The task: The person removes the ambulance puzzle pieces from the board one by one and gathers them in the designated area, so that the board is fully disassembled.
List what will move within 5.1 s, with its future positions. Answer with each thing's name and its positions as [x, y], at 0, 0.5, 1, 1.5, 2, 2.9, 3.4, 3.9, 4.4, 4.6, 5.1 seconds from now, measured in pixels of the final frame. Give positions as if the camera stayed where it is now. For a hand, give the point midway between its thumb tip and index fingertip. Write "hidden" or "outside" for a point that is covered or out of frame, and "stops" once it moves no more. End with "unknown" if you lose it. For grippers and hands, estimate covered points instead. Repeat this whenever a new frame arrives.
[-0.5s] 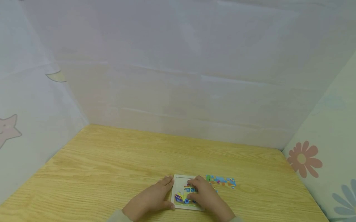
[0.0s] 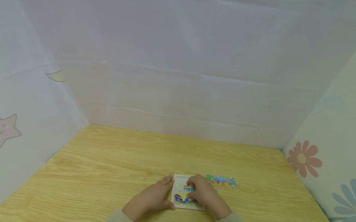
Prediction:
puzzle piece with ambulance window and roof light: [187, 190] [187, 190] [188, 189] [189, 189] [190, 188] [203, 186] [212, 188] [222, 190] stops
right hand: [182, 191] [182, 191] [182, 191] [184, 190] [185, 185] [199, 181] [209, 183] [219, 185] [220, 187] stops

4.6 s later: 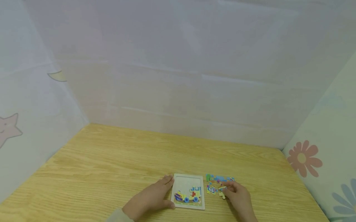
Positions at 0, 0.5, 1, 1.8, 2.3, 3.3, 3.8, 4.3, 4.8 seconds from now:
right hand: [219, 188] [218, 188] [218, 188] [206, 183] [191, 189] [189, 192] stops

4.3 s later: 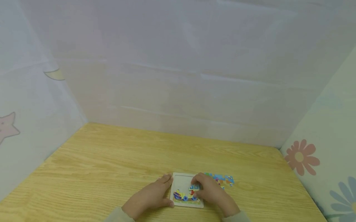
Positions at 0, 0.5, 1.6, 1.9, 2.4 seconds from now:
right hand: [188, 191] [188, 190] [187, 189] [192, 184] unknown

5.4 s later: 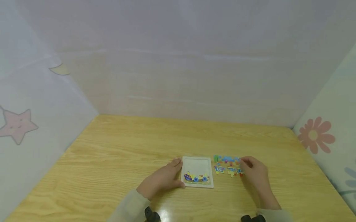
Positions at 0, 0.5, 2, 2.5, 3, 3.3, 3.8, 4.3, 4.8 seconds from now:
right hand: [235, 161] [215, 163] [184, 175] [183, 178] [183, 178] [183, 178] [184, 178] [184, 178] [185, 173]

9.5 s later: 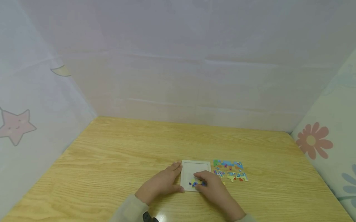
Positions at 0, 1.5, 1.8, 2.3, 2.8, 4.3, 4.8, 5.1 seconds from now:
puzzle piece with blue front wheel: [195, 184] [195, 184] [195, 183] [195, 183] [195, 183] [199, 181] [200, 181] [202, 181]
right hand: [190, 180] [189, 184] [189, 184] [189, 183] [189, 183] [193, 176] [195, 175] [197, 175]

